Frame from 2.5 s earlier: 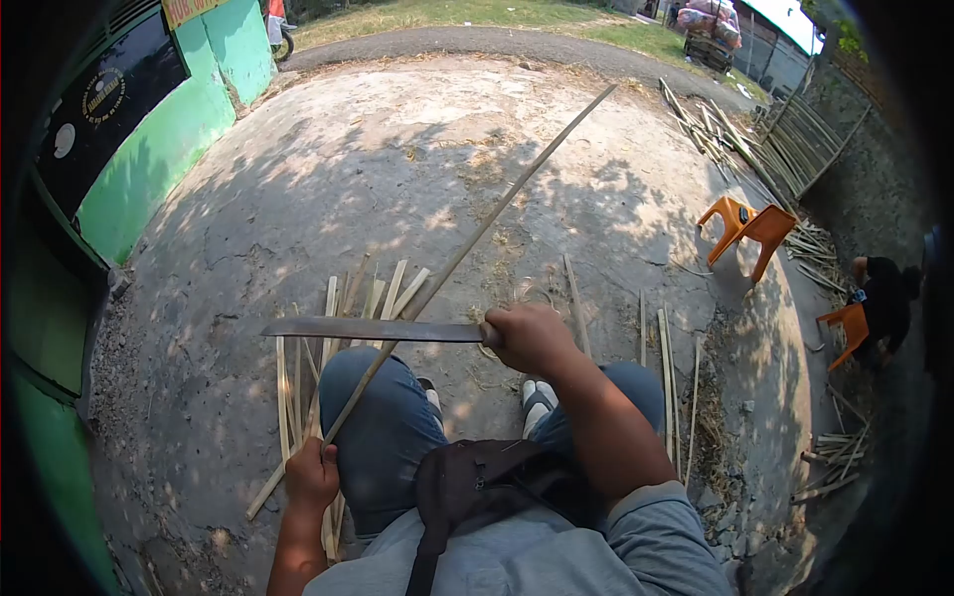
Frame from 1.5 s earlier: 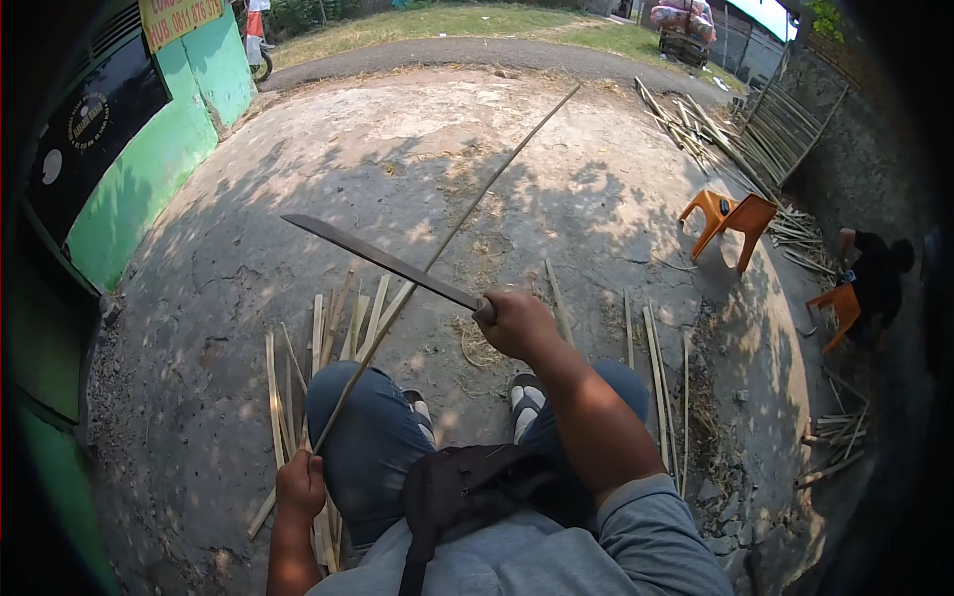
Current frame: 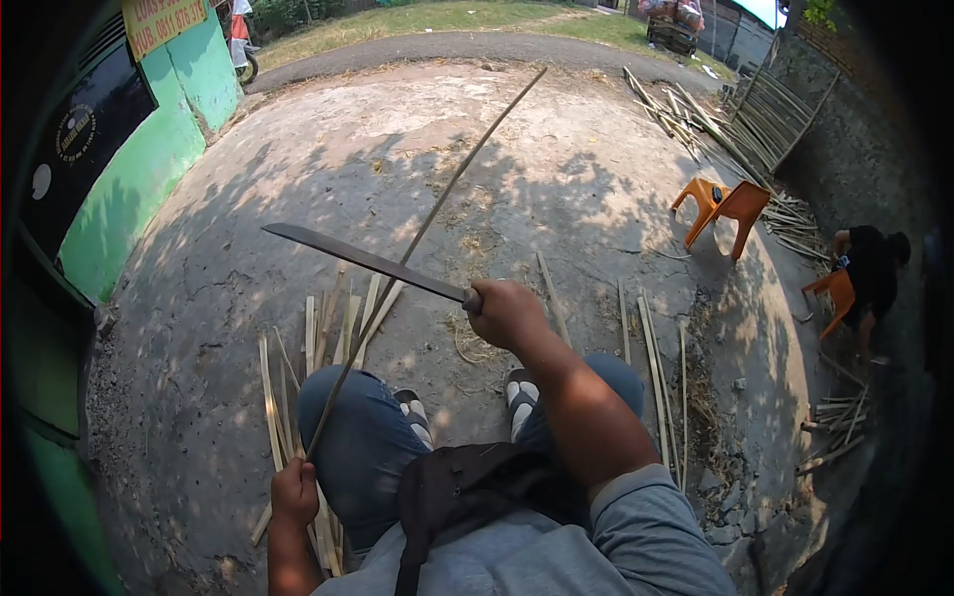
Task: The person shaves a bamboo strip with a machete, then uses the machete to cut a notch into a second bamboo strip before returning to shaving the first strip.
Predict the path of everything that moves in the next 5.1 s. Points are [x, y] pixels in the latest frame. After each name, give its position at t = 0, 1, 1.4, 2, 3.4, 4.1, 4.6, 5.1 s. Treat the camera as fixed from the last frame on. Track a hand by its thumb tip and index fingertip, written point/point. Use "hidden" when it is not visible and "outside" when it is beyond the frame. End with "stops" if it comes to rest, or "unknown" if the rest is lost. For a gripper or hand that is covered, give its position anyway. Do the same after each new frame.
long steel machete: [376, 262] [349, 364] [380, 268] [390, 277] [494, 190] [472, 188] [511, 163] [456, 203]
long thin bamboo strip: [410, 250] [423, 260] [431, 262] [435, 274] [431, 302] [430, 284] stops
right hand: [469, 303]/[478, 302] [444, 339]/[452, 337] [478, 279]/[486, 279] [490, 284]/[496, 286] [537, 254]/[541, 250] [537, 251]/[540, 253] [545, 237]/[550, 240] [533, 257]/[536, 257]

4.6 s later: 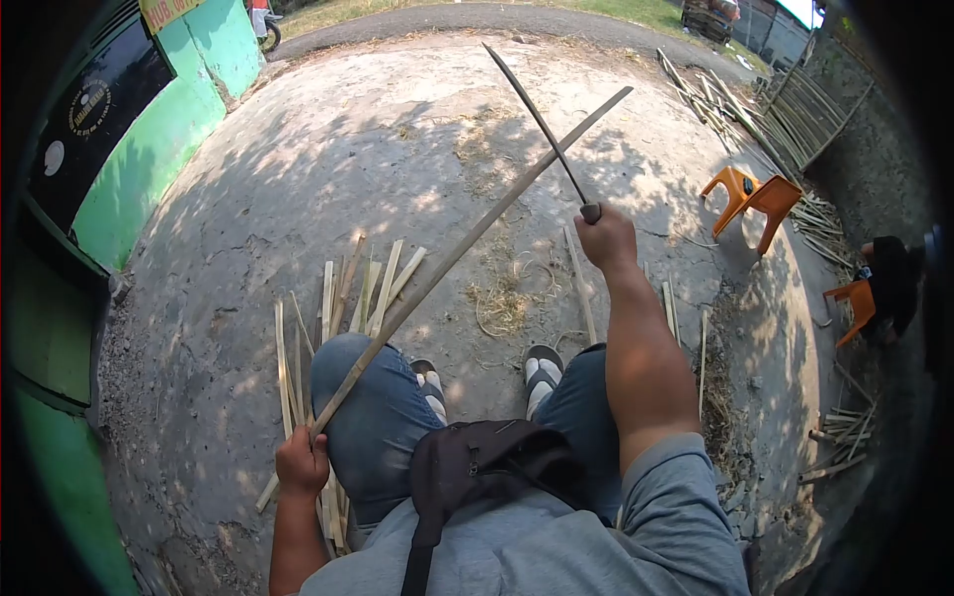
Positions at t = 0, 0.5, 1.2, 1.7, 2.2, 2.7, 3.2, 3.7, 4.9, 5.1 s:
long steel machete: [547, 133] [487, 170] [433, 206] [426, 210] [427, 206] [385, 285] [399, 250] [394, 279] [375, 297] [389, 254]
long thin bamboo strip: [461, 249] [457, 250] [448, 235] [433, 234] [430, 241] [433, 233] [436, 238] [445, 234] [446, 238] [442, 241]
left hand: [324, 433]/[311, 441] [327, 433]/[310, 442] [318, 438]/[315, 460] stops
right hand: [579, 212]/[584, 215] [565, 232]/[568, 232] [529, 238]/[540, 241] [523, 246]/[528, 249] [518, 245]/[525, 248] [492, 280]/[501, 280] [506, 257]/[514, 259] [504, 262]/[517, 266] [484, 291]/[490, 288] [503, 261]/[509, 264]

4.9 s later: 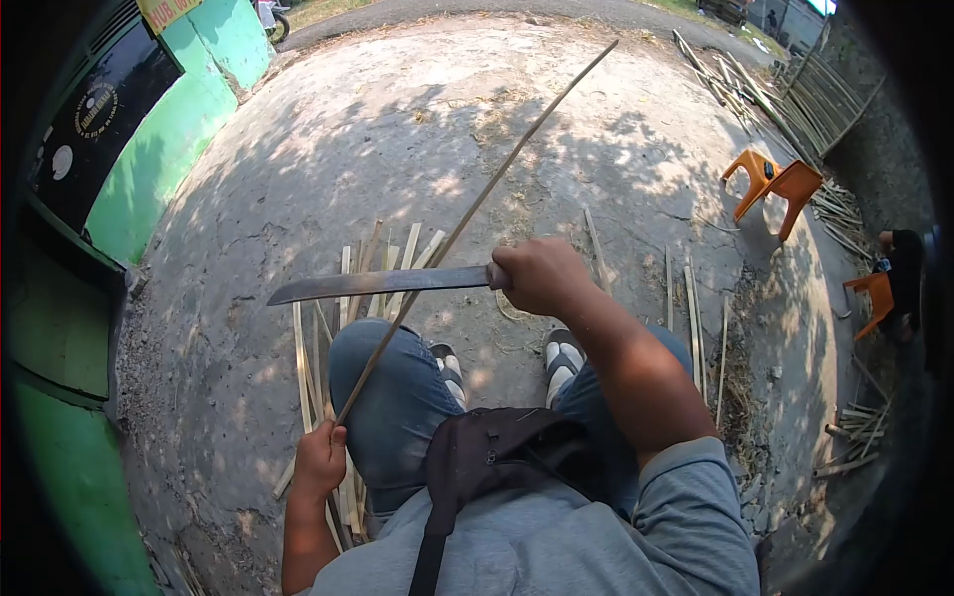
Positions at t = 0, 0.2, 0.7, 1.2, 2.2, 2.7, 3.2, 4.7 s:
long steel machete: [391, 282] [405, 238] [387, 307] [397, 253] [422, 205] [410, 218] [389, 270] [373, 285]
long thin bamboo strip: [464, 221] [460, 223] [462, 228] [457, 230] stops
right hand: [504, 275]/[510, 271] [523, 244]/[530, 246] [499, 282]/[506, 280] [504, 274]/[509, 273] [517, 242]/[521, 244] [507, 246]/[512, 248] [492, 269]/[504, 272] [489, 282]/[496, 282]

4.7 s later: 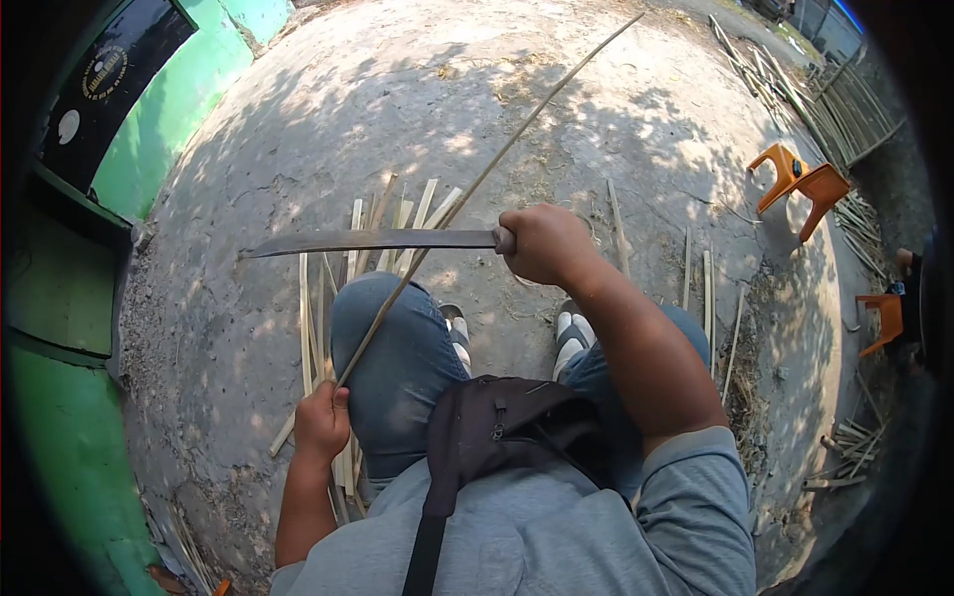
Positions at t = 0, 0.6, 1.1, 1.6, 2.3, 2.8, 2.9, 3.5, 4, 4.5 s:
long steel machete: [382, 238] [437, 179] [438, 162] [432, 159] [427, 166] [413, 218] [444, 148] [430, 169] [411, 235] [466, 133]
right hand: [508, 242]/[515, 243] [540, 219]/[543, 220] [542, 205]/[543, 208] [544, 200]/[550, 203] [544, 197]/[551, 203] [541, 221]/[546, 220] [555, 190]/[561, 195] [548, 192]/[559, 198] [535, 224]/[546, 224] [561, 197]/[566, 201]

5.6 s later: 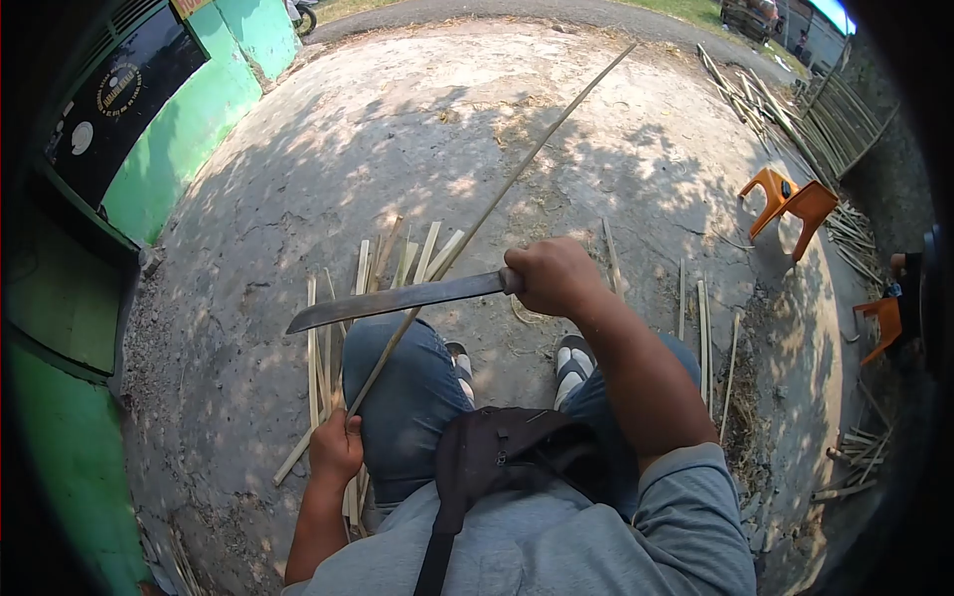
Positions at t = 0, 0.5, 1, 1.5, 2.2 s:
long steel machete: [405, 297] [439, 203] [460, 181] [406, 284] [436, 235]
right hand: [516, 274]/[526, 273] [540, 246]/[545, 248] [548, 239]/[555, 242] [518, 269]/[528, 270] [544, 247]/[549, 249]

